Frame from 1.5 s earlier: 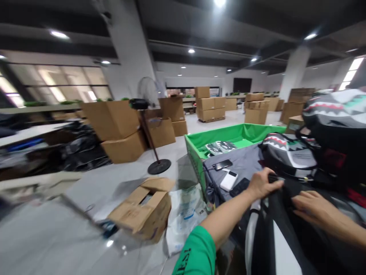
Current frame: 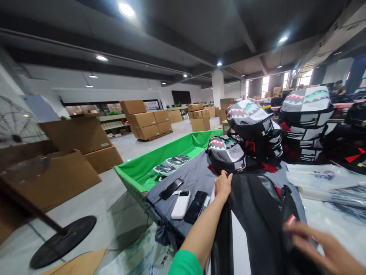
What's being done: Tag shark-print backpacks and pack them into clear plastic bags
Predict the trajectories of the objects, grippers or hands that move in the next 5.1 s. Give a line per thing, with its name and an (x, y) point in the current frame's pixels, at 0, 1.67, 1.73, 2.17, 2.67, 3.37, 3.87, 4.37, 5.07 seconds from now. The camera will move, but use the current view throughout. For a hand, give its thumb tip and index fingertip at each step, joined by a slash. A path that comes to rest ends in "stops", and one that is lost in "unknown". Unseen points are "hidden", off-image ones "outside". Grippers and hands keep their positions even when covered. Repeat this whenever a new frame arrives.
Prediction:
black and white backpack: (254, 225) (252, 216) (251, 213) (253, 221) (257, 243) (259, 226) (265, 242) (264, 241) (264, 237)

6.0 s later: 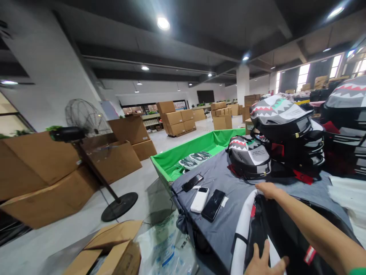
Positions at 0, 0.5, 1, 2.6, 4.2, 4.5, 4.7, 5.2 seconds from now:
black and white backpack: (289, 241) (301, 249) (295, 256) hidden (301, 263) outside stops
clear plastic bag: hidden hidden hidden outside outside outside outside (364, 255)
right hand: (254, 192)/(257, 189) (269, 199)/(272, 196) (305, 225)/(295, 206) outside outside (322, 200)/(330, 204) (338, 236)/(339, 227) outside

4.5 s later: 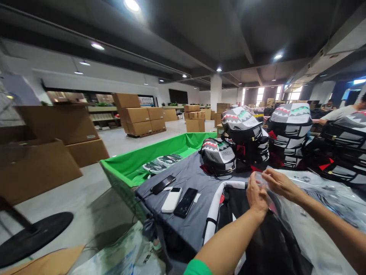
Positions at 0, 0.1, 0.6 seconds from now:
clear plastic bag: (303, 210) (295, 208) (280, 209)
left hand: (263, 187)/(255, 172) (243, 183)/(245, 171) (213, 187)/(217, 188)
right hand: (262, 178)/(266, 181) (269, 201)/(270, 196) (288, 232)/(295, 224)

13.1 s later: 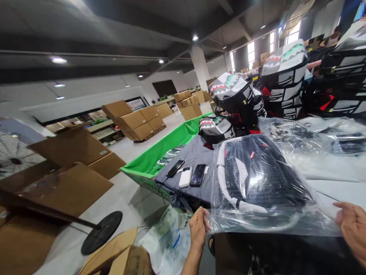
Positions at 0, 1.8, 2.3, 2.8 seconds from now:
left hand: (201, 209)/(209, 218) (264, 203)/(264, 210) stops

